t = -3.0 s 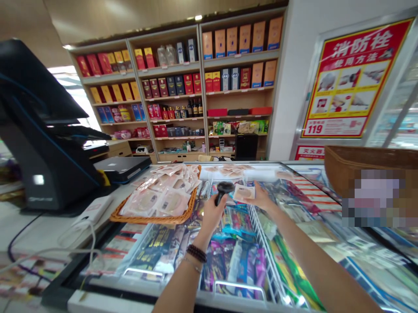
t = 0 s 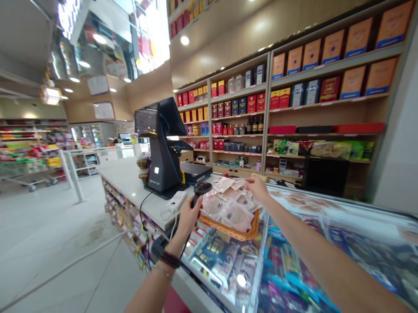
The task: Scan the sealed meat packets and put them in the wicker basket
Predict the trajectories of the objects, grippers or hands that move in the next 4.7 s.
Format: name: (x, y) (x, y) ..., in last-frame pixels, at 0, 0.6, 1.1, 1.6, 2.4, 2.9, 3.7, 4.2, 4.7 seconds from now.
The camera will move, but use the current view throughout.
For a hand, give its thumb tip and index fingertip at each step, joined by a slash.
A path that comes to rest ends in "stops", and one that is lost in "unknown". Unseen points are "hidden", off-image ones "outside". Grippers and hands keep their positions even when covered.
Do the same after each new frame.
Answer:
black handheld barcode scanner: (201, 190) (258, 195) (289, 219) (289, 218) (294, 221) (301, 223) (299, 221) (234, 185) (205, 189)
sealed meat packet: hidden hidden outside (394, 233) (334, 231) (338, 231) (333, 234) (280, 187) hidden
left hand: (205, 194)/(200, 206) (265, 199)/(257, 212) (297, 223)/(286, 237) (297, 221)/(286, 234) (302, 227)/(291, 239) (307, 230)/(295, 241) (305, 228)/(293, 240) (239, 189)/(232, 200) (210, 191)/(205, 204)
right hand: (240, 181)/(240, 180) (339, 206)/(336, 204) outside (395, 249)/(384, 245) (330, 234)/(340, 234) (332, 231)/(348, 236) (329, 233)/(344, 235) (279, 189)/(287, 188) unknown

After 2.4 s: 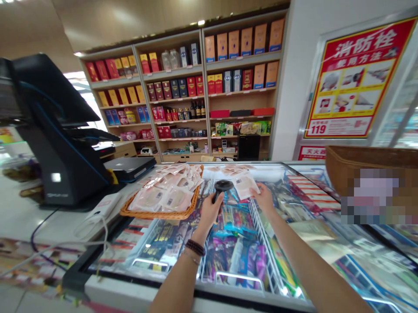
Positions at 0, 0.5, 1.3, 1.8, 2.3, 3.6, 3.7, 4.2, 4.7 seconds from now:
black handheld barcode scanner: (221, 188) (225, 188) (223, 187) (165, 172) (132, 185) (217, 187) (217, 187) (218, 186) (221, 188)
sealed meat packet: (246, 186) (246, 185) (245, 188) (212, 164) hidden (174, 170) stops
sealed meat packet: hidden hidden hidden hidden hidden (239, 173) (239, 173) (242, 182) (241, 185)
sealed meat packet: hidden hidden hidden hidden hidden hidden hidden (232, 179) (229, 187)
left hand: (225, 191)/(221, 203) (227, 192)/(223, 203) (225, 191)/(222, 203) (169, 175)/(168, 188) (137, 186)/(137, 202) (219, 189)/(218, 199) (220, 189)/(219, 199) (222, 188)/(218, 198) (226, 191)/(221, 201)
right hand: (246, 189)/(251, 187) (246, 186)/(254, 186) (245, 188)/(252, 186) (214, 166)/(219, 163) unknown

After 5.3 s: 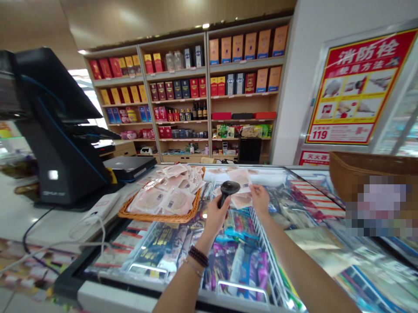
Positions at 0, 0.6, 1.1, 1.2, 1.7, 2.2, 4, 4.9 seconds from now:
black handheld barcode scanner: (228, 190) (229, 192) (232, 194) (233, 194) (192, 177) (127, 187) (235, 196) (246, 197)
sealed meat packet: (240, 180) (241, 180) (242, 179) (242, 179) (226, 167) (171, 171) (173, 173) (173, 173)
sealed meat packet: (242, 200) (242, 200) (242, 200) (242, 200) (242, 200) (242, 200) (253, 202) (259, 194)
left hand: (233, 195)/(228, 204) (234, 196)/(227, 208) (235, 198)/(230, 211) (235, 198)/(230, 210) (195, 183)/(193, 195) (132, 190)/(132, 205) (241, 200)/(233, 210) (249, 204)/(242, 215)
right hand: (249, 182)/(247, 187) (245, 183)/(248, 189) (245, 182)/(248, 188) (246, 182)/(248, 188) (233, 170)/(235, 172) (181, 166)/(181, 167) (248, 201)/(256, 199) (262, 193)/(260, 192)

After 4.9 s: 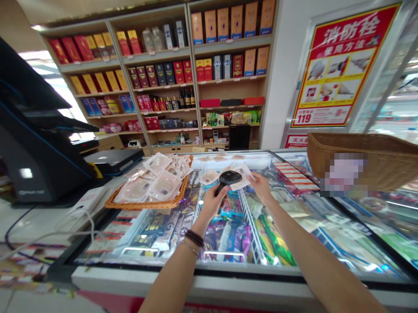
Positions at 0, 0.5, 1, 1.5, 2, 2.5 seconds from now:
black handheld barcode scanner: (228, 180) (219, 175) (151, 159) (79, 179) (115, 180) (200, 169)
sealed meat packet: (241, 177) (247, 179) (228, 144) (153, 167) (159, 165) (159, 165)
left hand: (230, 185)/(225, 196) (222, 180)/(219, 190) (154, 163)/(156, 178) (91, 180)/(97, 196) (118, 185)/(124, 199) (204, 172)/(202, 184)
right hand: (245, 175)/(245, 175) (251, 172)/(254, 174) (233, 146)/(236, 146) (160, 162)/(161, 160) (183, 166)/(182, 165) (228, 180)/(225, 176)

